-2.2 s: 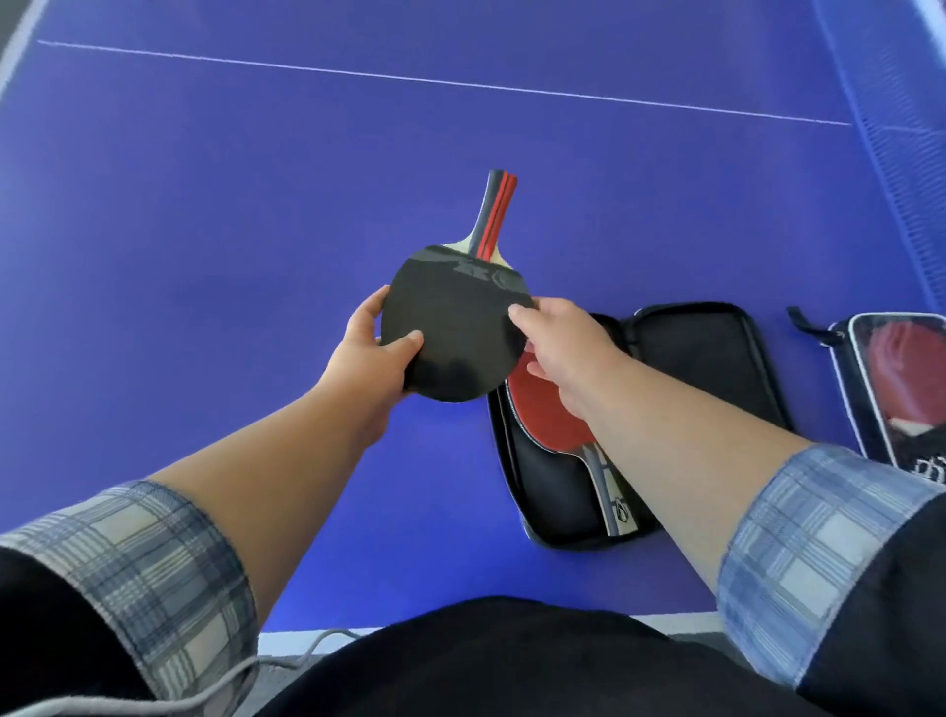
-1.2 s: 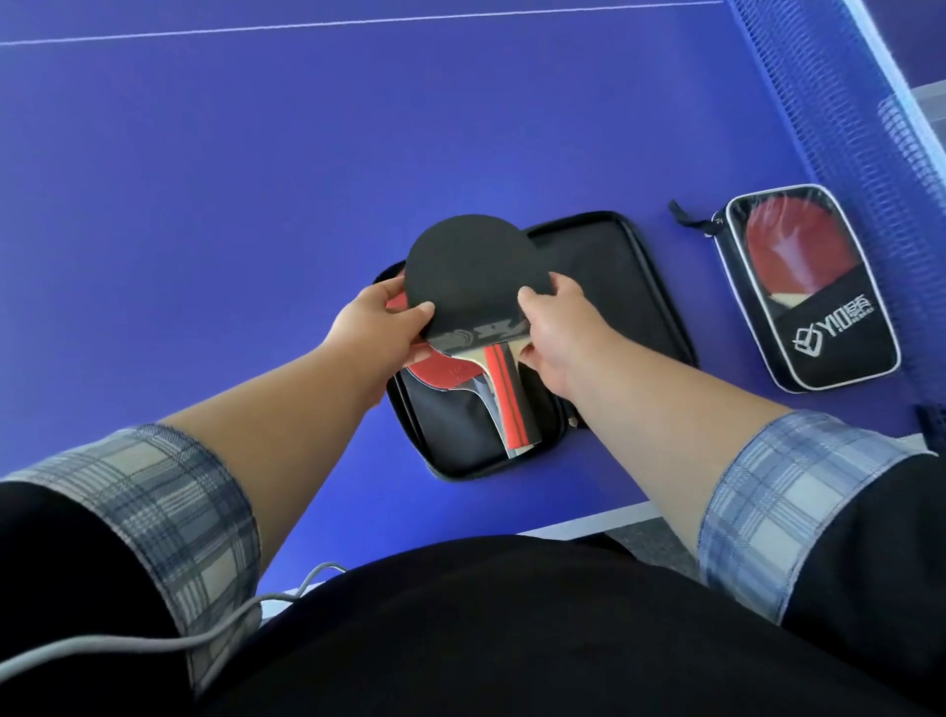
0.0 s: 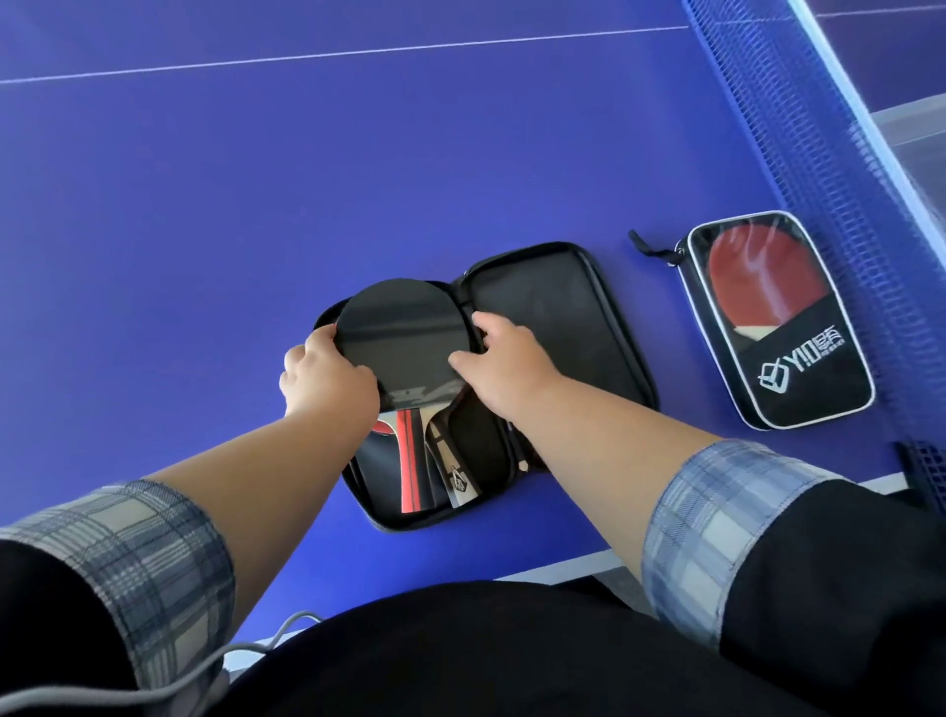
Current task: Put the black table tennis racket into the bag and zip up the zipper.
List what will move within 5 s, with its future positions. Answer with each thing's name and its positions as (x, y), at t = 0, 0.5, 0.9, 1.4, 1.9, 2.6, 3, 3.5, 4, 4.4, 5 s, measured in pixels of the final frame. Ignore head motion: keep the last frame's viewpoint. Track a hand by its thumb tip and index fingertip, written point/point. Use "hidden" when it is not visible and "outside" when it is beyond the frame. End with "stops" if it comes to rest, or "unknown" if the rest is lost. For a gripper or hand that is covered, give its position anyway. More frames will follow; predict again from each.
gray zippered racket bag: (503, 407) (585, 363) (678, 447) (376, 439) (374, 438) (454, 383) (478, 368) (452, 401) (525, 445) (569, 432) (606, 422)
left hand: (343, 374)/(325, 324) (516, 365)/(506, 328) (524, 281)/(516, 294) (322, 408)/(332, 388) (380, 418)/(456, 374) (476, 374)/(479, 327) (478, 376)/(500, 341) (486, 373)/(492, 334) (536, 441)/(567, 383) (547, 425)/(564, 367) (587, 417)/(602, 363)
right hand: (459, 347)/(480, 306) (621, 325)/(614, 326) (565, 304)/(527, 327) (412, 428)/(403, 384) (466, 467)/(499, 447) (571, 364)/(557, 370) (576, 371)/(583, 385) (565, 444)/(565, 453) (613, 365)/(606, 365) (633, 375)/(626, 380) (622, 399)/(616, 403)

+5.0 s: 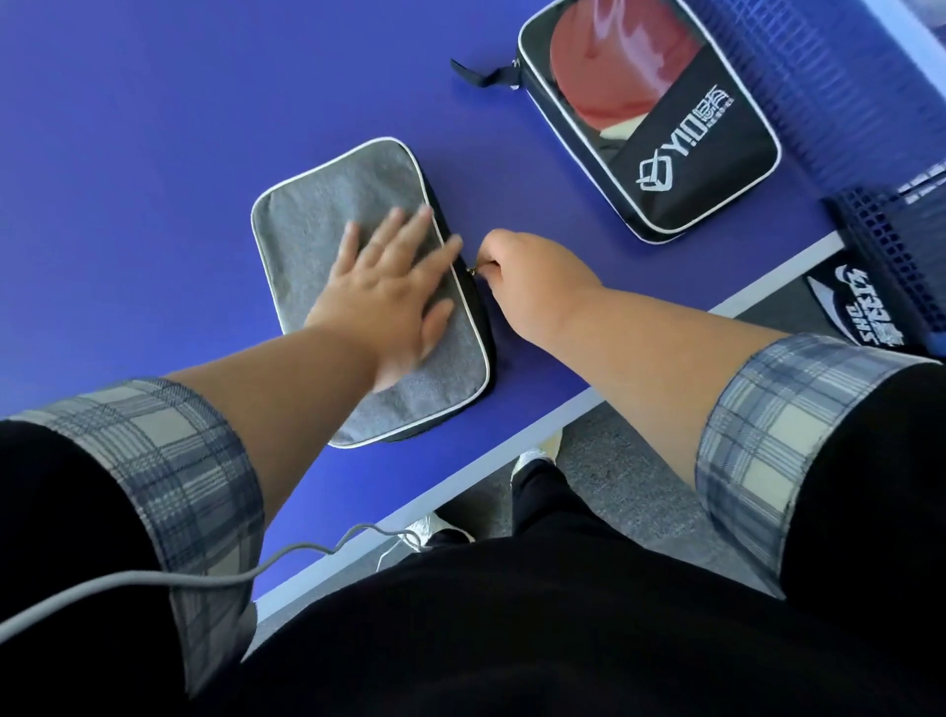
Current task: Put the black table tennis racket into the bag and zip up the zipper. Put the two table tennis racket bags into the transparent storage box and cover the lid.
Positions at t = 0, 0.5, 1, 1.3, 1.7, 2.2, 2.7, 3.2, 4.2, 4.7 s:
gray zippered racket bag: (370, 291) (347, 253) (346, 249) (341, 249) (347, 254) (388, 200) (582, 142) (672, 43) (654, 110) outside
black racket bag with clear window: (647, 112) (647, 112) (647, 112) (647, 112) (647, 112) (647, 112) (647, 112) (622, 137) (567, 190) (859, 150)
left hand: (447, 299)/(449, 233) (444, 257)/(417, 192) (447, 253)/(417, 190) (417, 241)/(404, 185) (287, 288)/(257, 296) (337, 229)/(278, 178) (465, 199)/(560, 117) (545, 114)/outside (605, 17)/(562, 80) outside
right hand: (490, 265)/(490, 273) (523, 305)/(518, 319) (386, 405)/(400, 420) (373, 403)/(362, 410) (436, 260)/(478, 246) (472, 295)/(471, 293) (828, 110)/(700, 168) (730, 143)/(695, 130) (757, 142)/(714, 170) outside

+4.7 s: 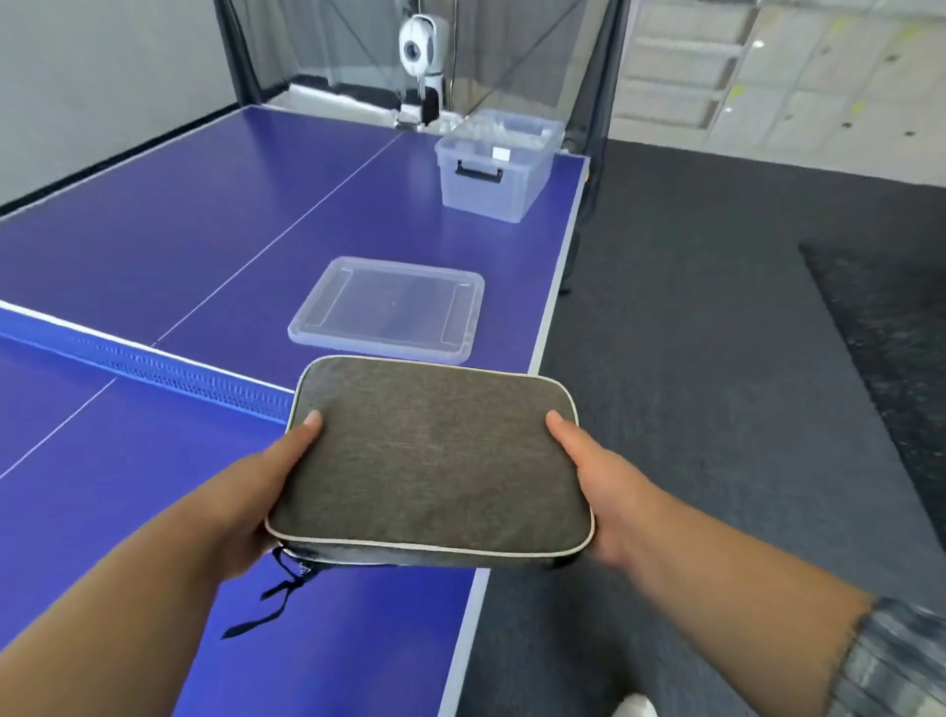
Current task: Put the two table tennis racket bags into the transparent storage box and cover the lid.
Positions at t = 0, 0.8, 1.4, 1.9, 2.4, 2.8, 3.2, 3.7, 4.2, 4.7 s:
gray zippered racket bag: (432, 458) outside (844, 208) (750, 140) (649, 106) (553, 92) (506, 119) (493, 166) stops
black racket bag with clear window: (414, 565) outside (837, 274) (746, 187) (670, 135) (577, 116) (530, 137) (518, 177) (523, 159) hidden
left hand: (320, 422)/(346, 452) (852, 273)/(816, 313) (779, 172)/(760, 211) (700, 114)/(689, 147) (614, 101)/(610, 126) (522, 93)/(518, 122) (478, 132)/(482, 142) (476, 179)/(481, 184) (487, 148)/(470, 150) (475, 251)/(455, 260)
right hand: (541, 419)/(522, 448) outside (928, 203)/(901, 204) (805, 137)/(789, 138) (676, 96)/(665, 99) (575, 81)/(569, 80) (522, 108)/(520, 105) (499, 155)/(495, 158) (494, 136)/(481, 129) (475, 195)/(455, 197)

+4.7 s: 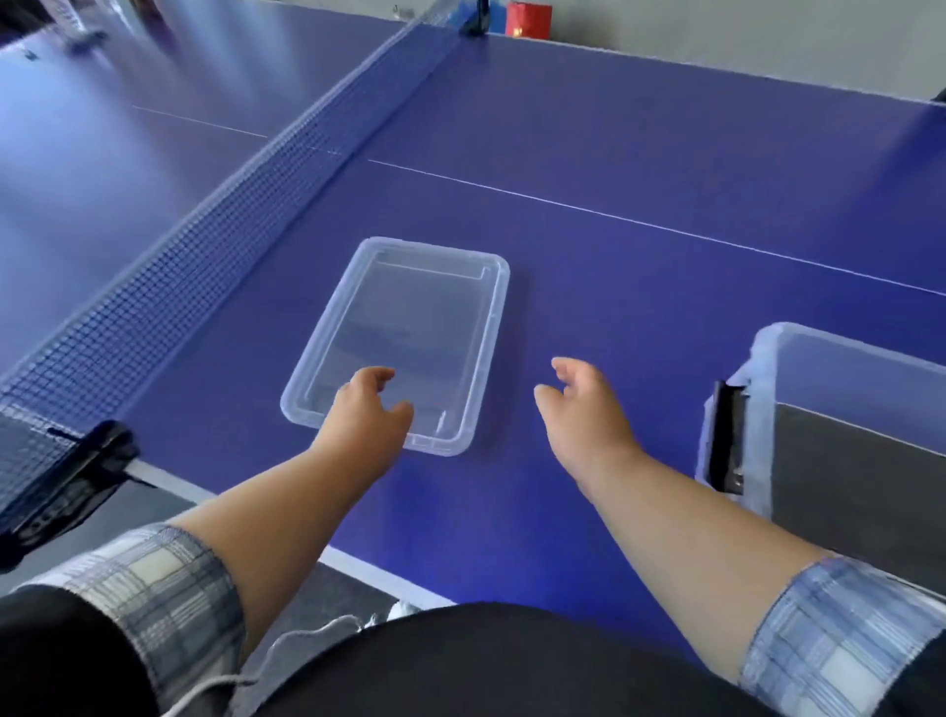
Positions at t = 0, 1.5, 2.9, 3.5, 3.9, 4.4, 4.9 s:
transparent storage box lid: (402, 340) (616, 298) (926, 495) (934, 504) outside outside outside
left hand: (401, 398)/(389, 368) (541, 394)/(566, 351) outside outside outside outside outside
right hand: (543, 387)/(551, 355) (733, 392)/(750, 365) outside outside outside outside outside

